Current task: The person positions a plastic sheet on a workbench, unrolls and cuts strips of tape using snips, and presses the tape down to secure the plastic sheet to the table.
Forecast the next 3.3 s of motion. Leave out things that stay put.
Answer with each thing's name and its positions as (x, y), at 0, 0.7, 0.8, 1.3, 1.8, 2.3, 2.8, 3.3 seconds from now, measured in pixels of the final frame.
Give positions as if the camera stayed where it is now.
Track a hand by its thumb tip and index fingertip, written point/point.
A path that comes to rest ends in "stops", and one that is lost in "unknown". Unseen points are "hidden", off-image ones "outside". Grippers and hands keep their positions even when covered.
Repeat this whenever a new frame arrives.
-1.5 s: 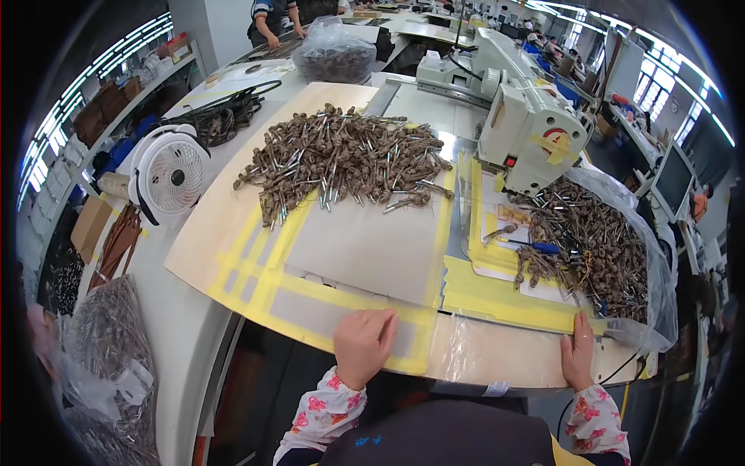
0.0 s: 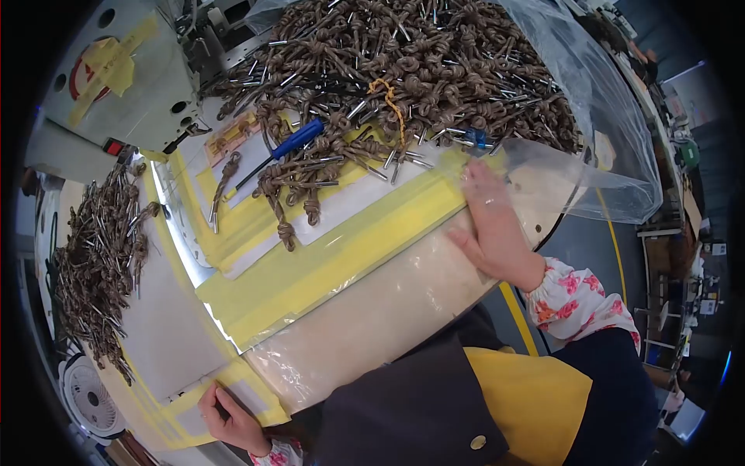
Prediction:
clear plastic sheet: (375, 301) (377, 302) (368, 306) (384, 297) (373, 302) (379, 303) (389, 291) (388, 283)
left hand: (217, 393)/(213, 386) (222, 383)/(208, 375) (271, 363)/(233, 344) (319, 354)/(268, 321) (328, 360)/(287, 328) (331, 398)/(276, 376) (330, 367)/(334, 339) (341, 373)/(336, 347)
right hand: (456, 223)/(468, 174) (462, 246)/(460, 185) (430, 281)/(415, 217) (471, 225)/(465, 176) (404, 285)/(377, 231) (485, 210)/(485, 165) (480, 294)/(455, 248) (485, 338)/(480, 326)

